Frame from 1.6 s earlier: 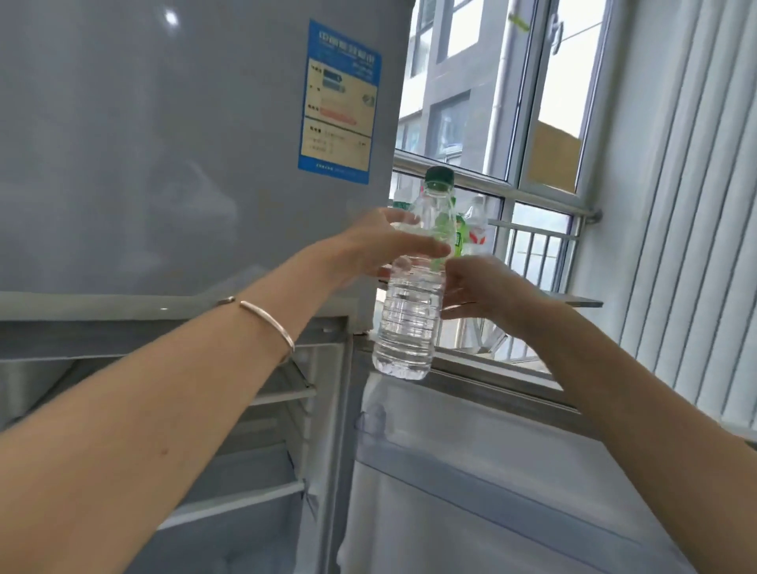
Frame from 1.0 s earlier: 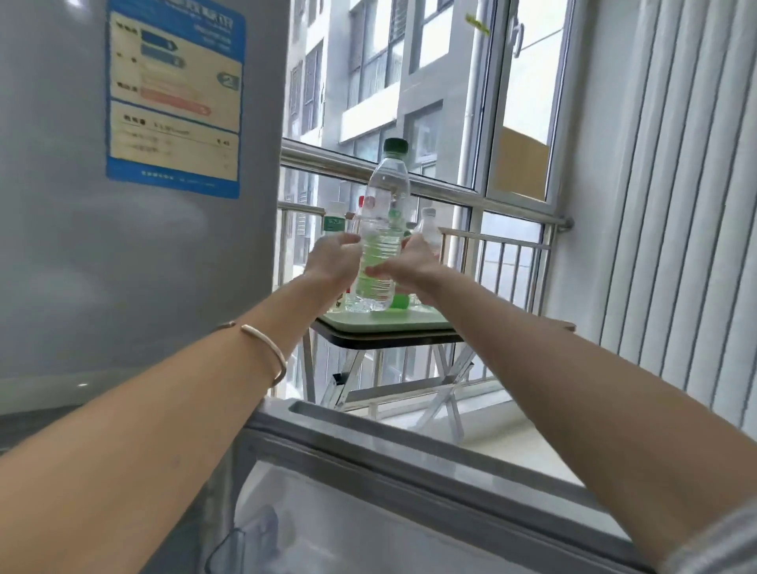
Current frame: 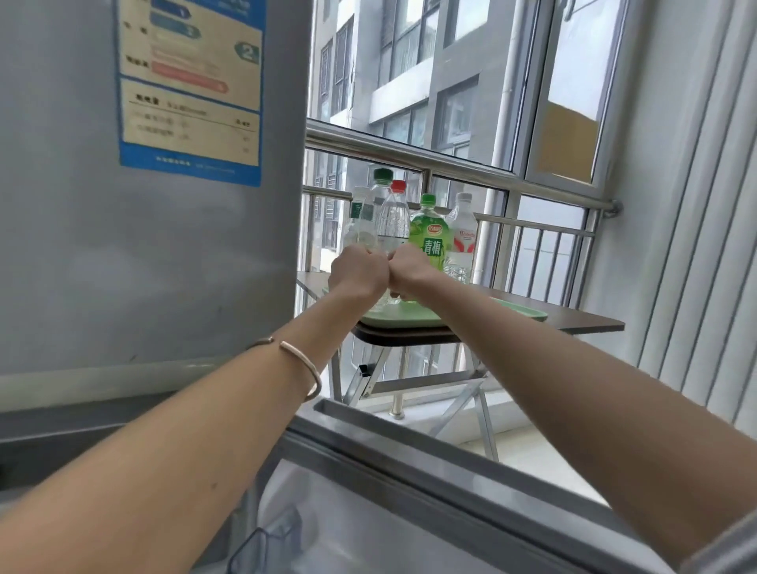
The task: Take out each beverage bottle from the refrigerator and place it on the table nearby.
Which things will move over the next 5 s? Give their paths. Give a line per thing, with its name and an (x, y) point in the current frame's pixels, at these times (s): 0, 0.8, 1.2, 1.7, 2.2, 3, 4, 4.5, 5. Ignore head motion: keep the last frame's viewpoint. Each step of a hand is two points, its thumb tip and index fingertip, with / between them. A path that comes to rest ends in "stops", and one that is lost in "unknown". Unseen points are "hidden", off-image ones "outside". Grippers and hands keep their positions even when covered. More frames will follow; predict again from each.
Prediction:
white-capped water bottle with red and white label: hidden outside outside outside (65, 552) (175, 506) (453, 224) (423, 247) (413, 246)
left hand: (374, 255)/(383, 272) (69, 552)/outside outside outside outside (249, 431)/(235, 385) (471, 206)/(442, 187) (385, 245)/(358, 232) (373, 282)/(360, 231)
right hand: (383, 270)/(379, 278) outside outside outside (54, 545)/(74, 510) (177, 242)/(234, 313) (440, 256)/(451, 240) (397, 268)/(439, 250) (398, 288)/(414, 271)

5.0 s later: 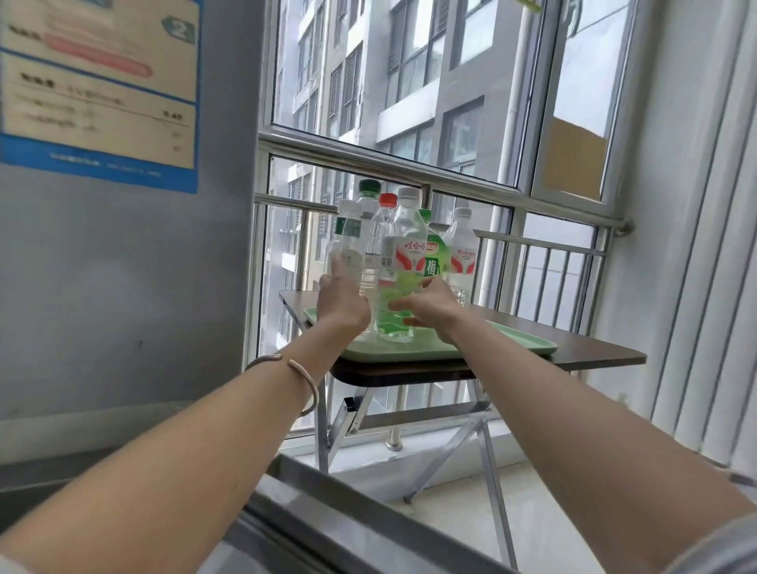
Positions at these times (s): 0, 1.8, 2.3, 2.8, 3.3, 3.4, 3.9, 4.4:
green-capped water bottle with green and white label: hidden outside outside outside outside outside (378, 253) (456, 269)
left hand: (357, 306)/(344, 249) outside outside outside (71, 548)/outside (175, 471)/(94, 467) (328, 248)/(345, 231) (379, 317)/(406, 313)
right hand: (386, 313)/(405, 294) outside outside outside outside outside (332, 294)/(369, 315) (418, 288)/(465, 291)

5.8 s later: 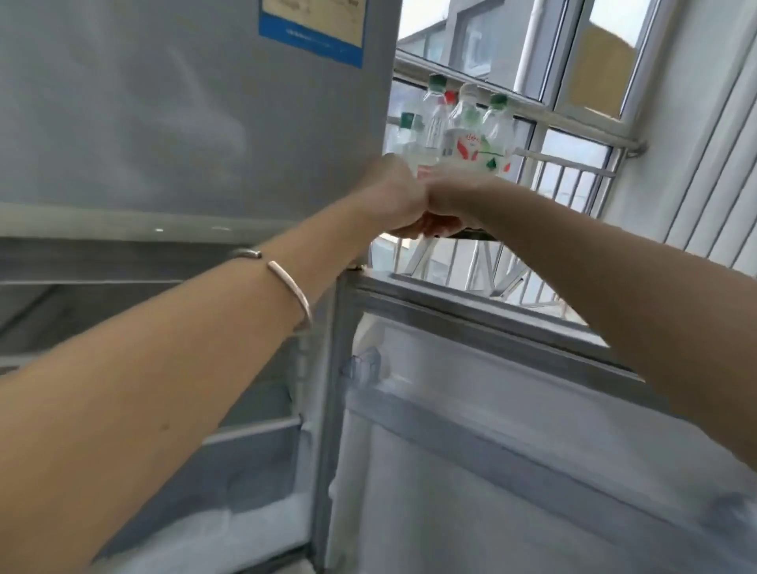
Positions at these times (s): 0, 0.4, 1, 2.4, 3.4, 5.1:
clear bottle with cartoon label: (117, 426) (117, 426) (126, 407) (378, 267) (559, 129) (510, 172)
left hand: (416, 191)/(415, 202) (199, 390)/(206, 411) (72, 462)/(75, 464) (402, 203)/(382, 214) (522, 144)/(523, 136) (444, 211)/(445, 224)
right hand: (413, 209)/(415, 220) (213, 392)/(206, 408) (107, 435)/(169, 399) (358, 111)/(399, 152) (519, 147)/(545, 148) (425, 229)/(432, 238)

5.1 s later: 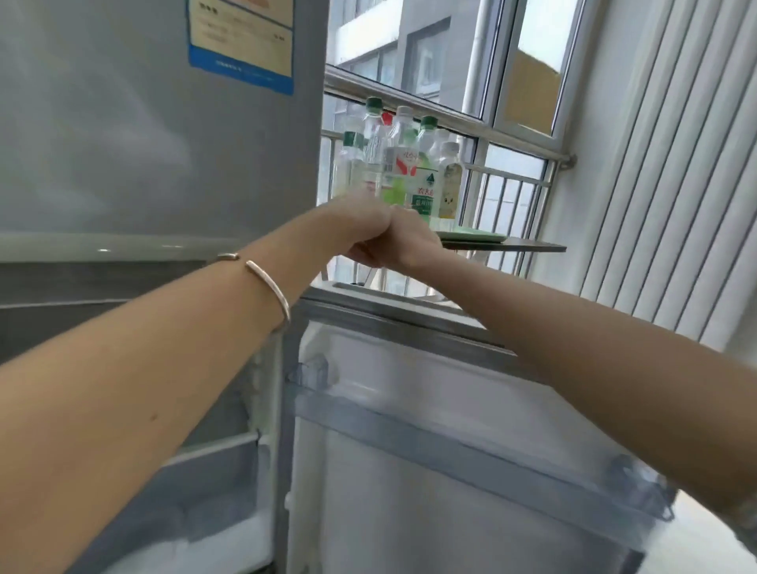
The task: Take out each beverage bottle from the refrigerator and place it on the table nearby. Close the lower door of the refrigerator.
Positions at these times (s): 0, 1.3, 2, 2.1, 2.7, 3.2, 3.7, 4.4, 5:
large green grape tea bottle: hidden outside (66, 445) (81, 438) (204, 359) (284, 220) (412, 108) (386, 163) (389, 156)
left hand: (377, 223)/(380, 234) outside (17, 432)/(43, 406) (36, 414)/(68, 381) (252, 284)/(238, 230) (334, 92)/(314, 32) (403, 84)/(385, 58) (390, 200)/(367, 149) (385, 191)/(381, 158)
right hand: (363, 240)/(371, 248) (102, 480)/(85, 492) (35, 511)/(94, 414) (33, 499)/(93, 415) (151, 396)/(210, 338) (239, 216)/(281, 213) (395, 81)/(429, 94) (373, 151)/(395, 156) (377, 161)/(412, 152)

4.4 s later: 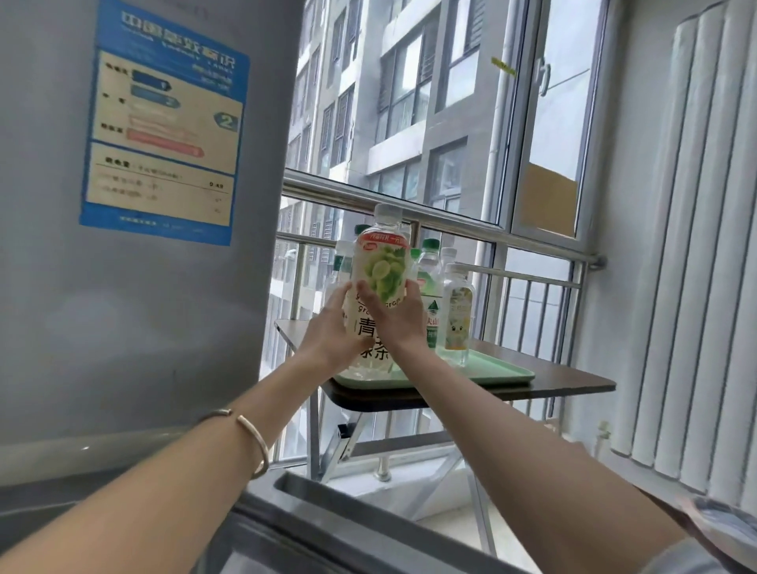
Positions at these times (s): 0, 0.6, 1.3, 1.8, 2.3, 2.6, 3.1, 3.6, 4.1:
grey lower refrigerator door: (355, 544) (355, 544) (355, 544) (355, 544) outside outside outside outside outside
left hand: (376, 343)/(350, 281) (363, 340)/(361, 298) (387, 543)/(425, 455) outside outside unknown
right hand: (357, 284)/(388, 284) (354, 301)/(402, 287) (411, 475)/(409, 454) outside outside outside unknown

